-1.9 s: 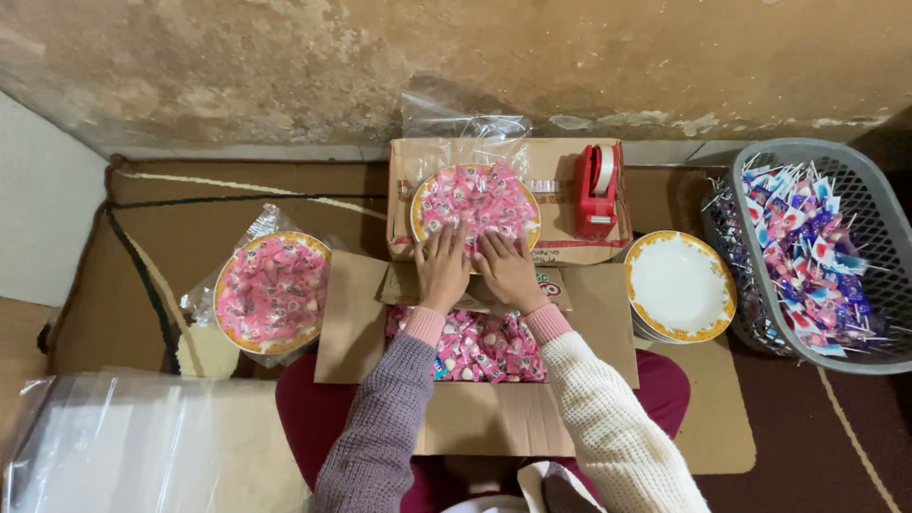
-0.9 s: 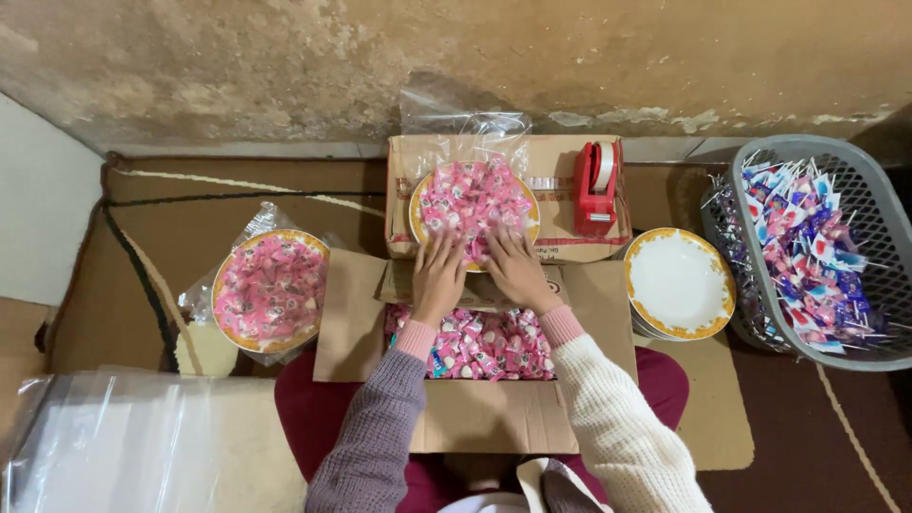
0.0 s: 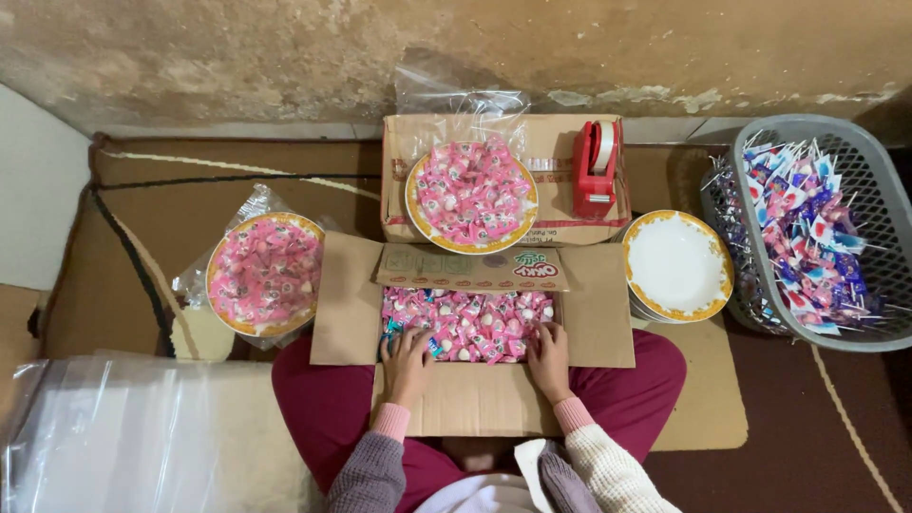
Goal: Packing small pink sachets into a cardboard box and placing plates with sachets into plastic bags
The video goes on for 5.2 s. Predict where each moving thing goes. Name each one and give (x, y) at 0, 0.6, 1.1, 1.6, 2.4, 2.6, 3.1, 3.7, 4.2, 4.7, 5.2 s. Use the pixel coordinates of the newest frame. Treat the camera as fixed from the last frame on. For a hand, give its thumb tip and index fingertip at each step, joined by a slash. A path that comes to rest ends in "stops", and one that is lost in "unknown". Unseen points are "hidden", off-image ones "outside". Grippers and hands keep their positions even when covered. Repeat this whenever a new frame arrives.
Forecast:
clear plastic bag: (465, 151) (465, 151) (465, 151) (465, 151) (467, 153) (467, 153) (471, 152) (475, 156) (477, 172) (477, 197) (476, 197)
left hand: (427, 354)/(434, 333) (425, 344)/(425, 329) (427, 338)/(419, 337) (468, 257)/(462, 255) (451, 243)/(446, 225) (466, 259)/(419, 202) (460, 255)/(441, 220) (459, 249)/(416, 202) (455, 246)/(438, 231) (418, 261)/(417, 251) (435, 232)/(427, 234)
right hand: (529, 343)/(533, 319) (539, 335)/(545, 329) (544, 329)/(550, 329) (526, 247)/(535, 250) (525, 239)/(529, 219) (526, 221)/(534, 215) (524, 225)/(523, 234) (538, 225)/(533, 226) (519, 241)/(519, 247) (551, 258)/(550, 262) (518, 228)/(524, 232)

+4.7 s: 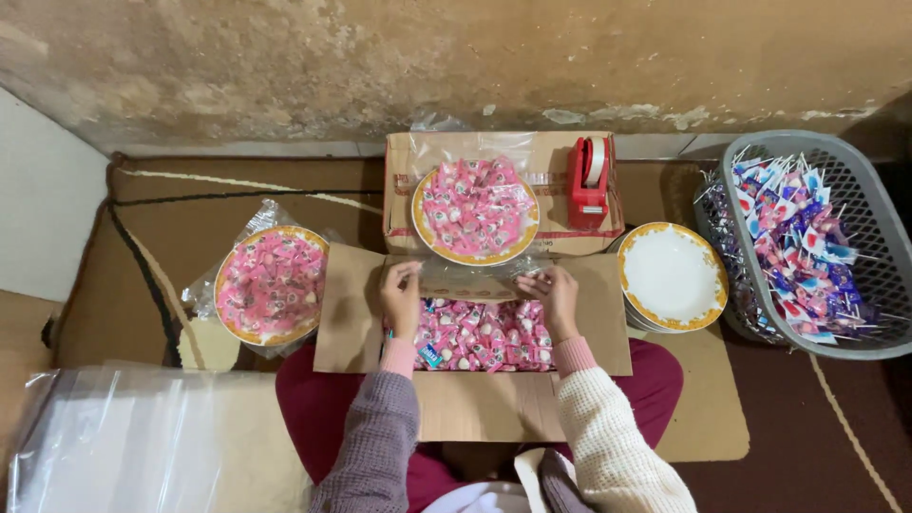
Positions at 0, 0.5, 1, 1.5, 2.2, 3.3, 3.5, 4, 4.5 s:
clear plastic bag: (473, 211) (472, 211) (470, 208) (474, 201) (473, 210) (483, 229) (483, 243) stops
left hand: (416, 272)/(415, 263) (432, 244)/(426, 247) (432, 246)/(422, 242) (420, 228)/(414, 224) (420, 252)/(412, 251) (417, 207)/(419, 206) (411, 242)/(413, 239) (409, 246)/(417, 253) (443, 243)/(435, 247)
right hand: (544, 268)/(544, 273) (513, 240)/(519, 245) (534, 228)/(538, 237) (550, 215)/(551, 224) (538, 239)/(538, 244) (562, 207)/(561, 209) (561, 228)/(560, 231) (554, 247)/(554, 254) (529, 237)/(532, 239)

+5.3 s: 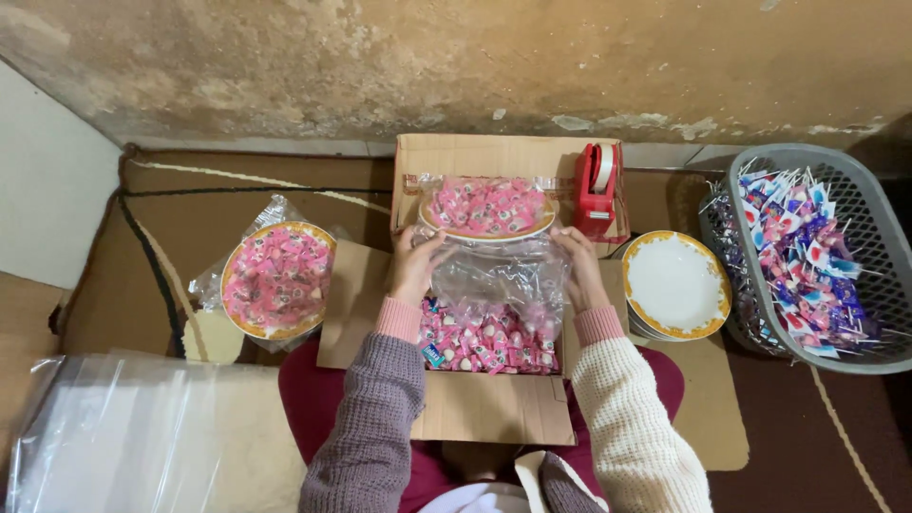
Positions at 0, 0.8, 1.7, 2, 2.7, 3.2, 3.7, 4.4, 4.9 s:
gold-rimmed plate of pink sachets: (487, 209) (483, 216) (482, 219) (481, 219) (483, 214) (485, 216) (488, 231) (494, 252) (478, 271)
clear plastic bag: (490, 255) (484, 255) (485, 264) (482, 263) (479, 257) (478, 258) (475, 266) (490, 267) (476, 269)
left hand: (444, 230)/(428, 224) (436, 293)/(432, 289) (425, 339)/(420, 328) (411, 330)/(406, 321) (399, 351)/(393, 355) (392, 331)/(388, 324) (378, 341)/(375, 335) (437, 302)/(411, 291) (404, 277)/(428, 271)
right hand: (552, 230)/(557, 236) (549, 306)/(549, 300) (528, 234)/(530, 235) (529, 233)/(527, 232) (526, 233)/(525, 231) (528, 244)/(531, 233) (527, 275)/(532, 250) (526, 304)/(542, 266) (517, 323)/(536, 283)

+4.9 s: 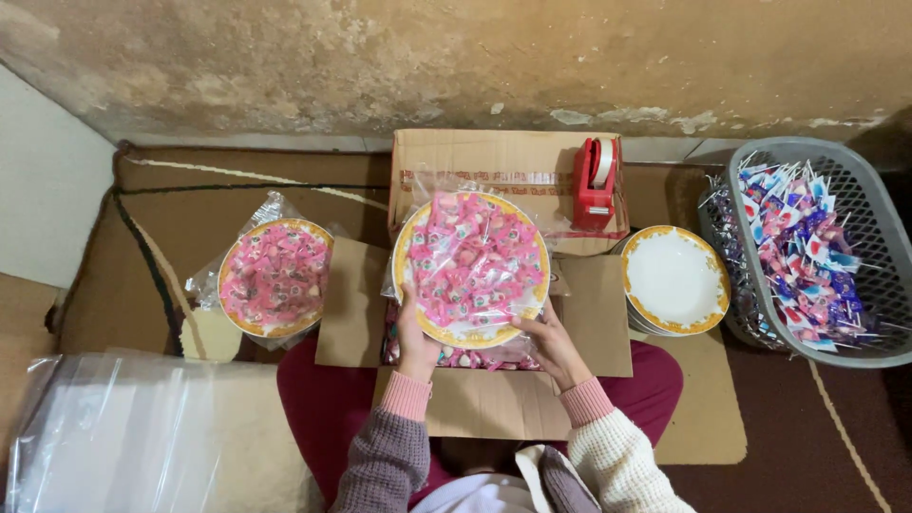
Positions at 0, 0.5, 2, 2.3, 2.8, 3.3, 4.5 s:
gold-rimmed plate of pink sachets: (472, 268) (468, 244) (287, 302) (294, 310) (252, 347) (233, 271) (233, 271)
clear plastic bag: (470, 266) (468, 244) (280, 302) (286, 310) (243, 349) (224, 270) (224, 270)
clear plastic bag: hidden hidden hidden hidden hidden (117, 447) (163, 439)
left hand: (397, 275)/(422, 268) (392, 267)/(409, 252) (227, 349)/(233, 347) (246, 356)/(248, 353) (226, 406)/(224, 402) (259, 474)/(231, 464) (231, 461)/(187, 493)
right hand: (512, 320)/(530, 280) (541, 322)/(481, 332) (331, 262)/(334, 245) (328, 272)/(339, 263) (299, 311)/(268, 280) (446, 347)/(433, 333) (488, 339)/(485, 323)

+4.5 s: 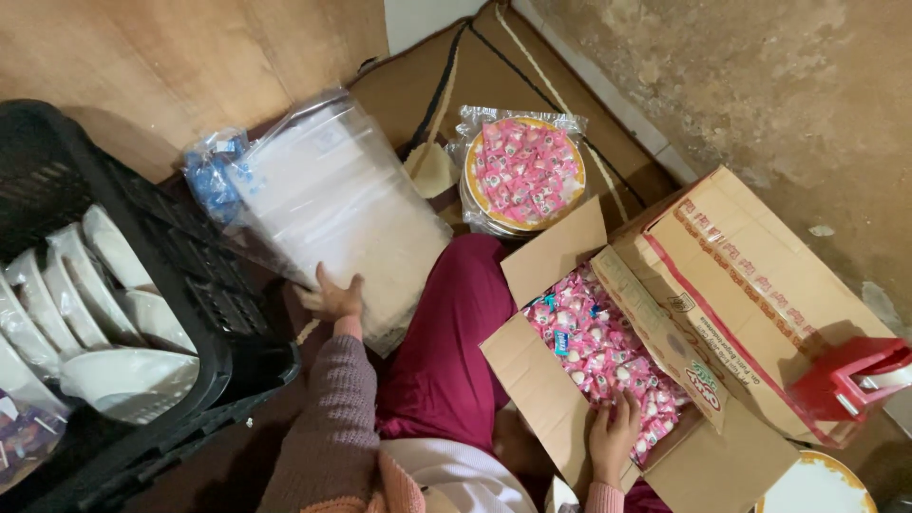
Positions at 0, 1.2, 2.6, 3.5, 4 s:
clear plastic bag: (346, 217) (349, 209) (614, 293) (825, 303) (789, 315)
left hand: (358, 274)/(319, 263) (348, 171)/(350, 153) (563, 285)/(564, 279) (708, 224)/(733, 221) (622, 332)/(637, 318)
right hand: (609, 400)/(618, 387) (616, 403)/(625, 390) (637, 365)/(673, 339) outside (782, 440)/(771, 428)

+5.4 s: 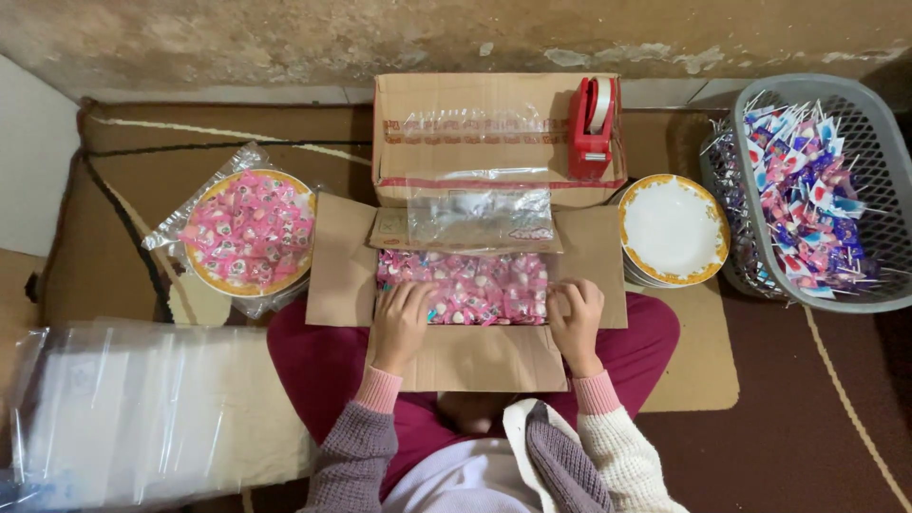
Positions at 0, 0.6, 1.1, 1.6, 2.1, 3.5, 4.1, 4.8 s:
clear plastic bag: (477, 217) (475, 199) (456, 188) (394, 208) (392, 212) (485, 193) (465, 193) (472, 195)
empty white gold-rimmed plate: (673, 228) (673, 228) (673, 228) (601, 194) (604, 186) (463, 372) (473, 323) (491, 290)
left hand: (431, 294)/(436, 288) (432, 285)/(450, 263) (404, 270)/(407, 242) (366, 315)/(359, 283) (362, 315)/(349, 284) (444, 279)/(449, 238) (434, 284)/(430, 243) (413, 266)/(416, 257)
right hand: (548, 293)/(548, 291) (551, 279)/(538, 259) (609, 240)/(604, 230) (616, 233)/(628, 238) (632, 217)/(644, 210) (518, 298)/(548, 248) (522, 276)/(518, 262) (549, 268)/(552, 269)

